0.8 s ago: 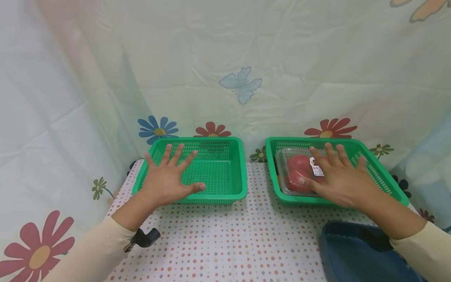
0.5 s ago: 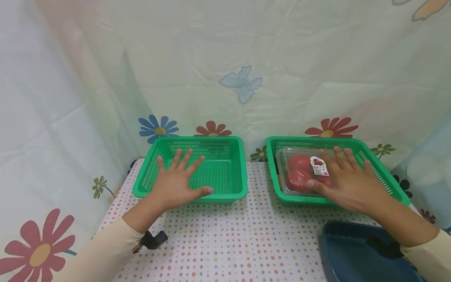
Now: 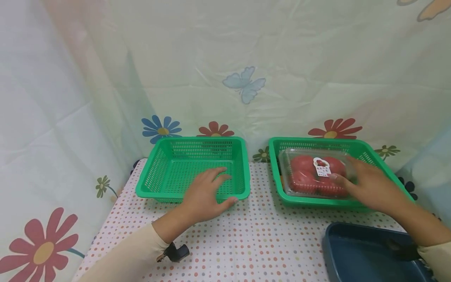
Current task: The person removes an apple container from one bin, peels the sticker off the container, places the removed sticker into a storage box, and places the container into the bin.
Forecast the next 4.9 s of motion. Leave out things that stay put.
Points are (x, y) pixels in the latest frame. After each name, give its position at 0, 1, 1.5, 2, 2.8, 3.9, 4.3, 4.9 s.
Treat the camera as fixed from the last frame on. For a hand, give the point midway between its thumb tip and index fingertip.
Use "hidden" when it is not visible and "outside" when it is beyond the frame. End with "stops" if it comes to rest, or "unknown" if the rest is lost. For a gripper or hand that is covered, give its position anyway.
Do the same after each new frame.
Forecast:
clear plastic container of red apples: (319, 173) (319, 173) (320, 173) (320, 173) (320, 173) (320, 172) (322, 172) (327, 164)
white sticker with red fruit picture: (322, 167) (322, 167) (322, 168) (322, 167) (322, 167) (318, 164) (319, 163) (327, 156)
left hand: (243, 188) (288, 202) (296, 191) (296, 191) (296, 191) (293, 189) stops
right hand: (349, 165) (365, 169) (358, 173) unknown

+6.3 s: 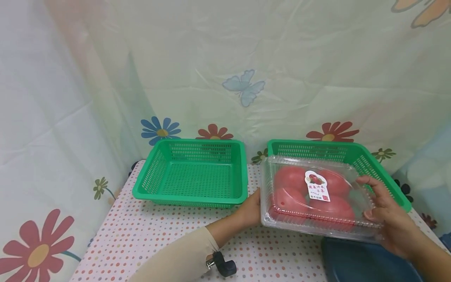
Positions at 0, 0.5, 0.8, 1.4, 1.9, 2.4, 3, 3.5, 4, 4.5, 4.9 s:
clear plastic container of red apples: (316, 197) (312, 209) (307, 212) (297, 223) (274, 235) (262, 243) (255, 246) stops
white sticker with red fruit picture: (317, 186) (313, 199) (308, 202) (299, 212) (275, 226) (264, 234) (255, 238) stops
left hand: (288, 196) (271, 218) (266, 216) (245, 213) (234, 228) (227, 235) (222, 242) (220, 244) (219, 232) (239, 241) (240, 241)
right hand: (369, 193) (366, 203) (361, 206) (351, 213) (325, 226) (310, 235) (300, 240) (296, 239) (293, 236) (274, 228) (262, 230)

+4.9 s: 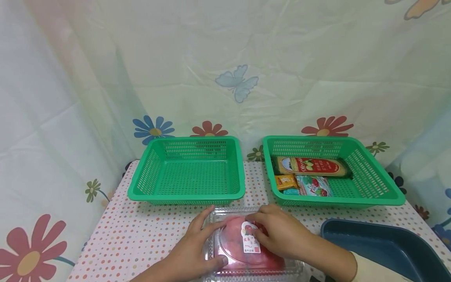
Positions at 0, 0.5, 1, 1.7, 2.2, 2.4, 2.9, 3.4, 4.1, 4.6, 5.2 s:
white sticker with red fruit picture: (250, 237) (250, 238) (251, 238) (252, 239) (251, 239) (251, 240) (253, 240) (261, 247) (360, 243) (362, 258) (362, 268)
right hand: (259, 228) (258, 227) (258, 225) (262, 229) (259, 229) (262, 233) (264, 235) (281, 242) (367, 241) (374, 261) (373, 260)

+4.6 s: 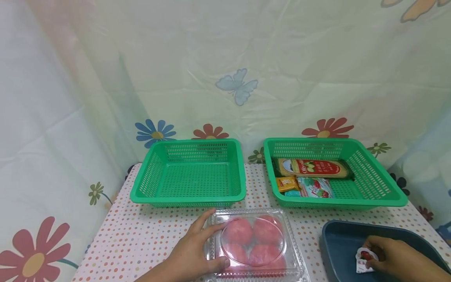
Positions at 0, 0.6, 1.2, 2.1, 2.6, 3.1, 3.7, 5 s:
white sticker with red fruit picture: (365, 260) (365, 270) (363, 263) stops
left hand: (239, 242) (239, 241) (238, 240) (222, 233) stops
right hand: (377, 263) (376, 262) (380, 257) (316, 230) (303, 232) (297, 237) (296, 242) (294, 235)

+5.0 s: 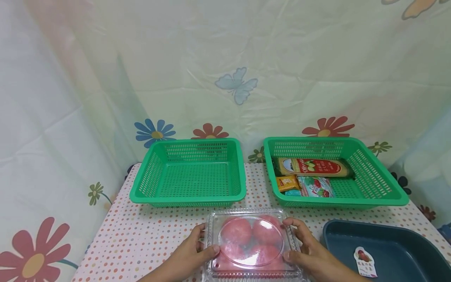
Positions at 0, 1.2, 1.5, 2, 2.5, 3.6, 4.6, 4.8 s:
clear plastic container of red apples: (252, 246) (251, 245) (252, 244) (254, 238) (261, 200) (219, 154) (191, 160) (189, 162)
left hand: (223, 234) (146, 193) (142, 189) stops
right hand: (295, 235) (293, 235) (293, 233) (299, 224) (310, 187) (261, 143) (226, 148) (222, 150)

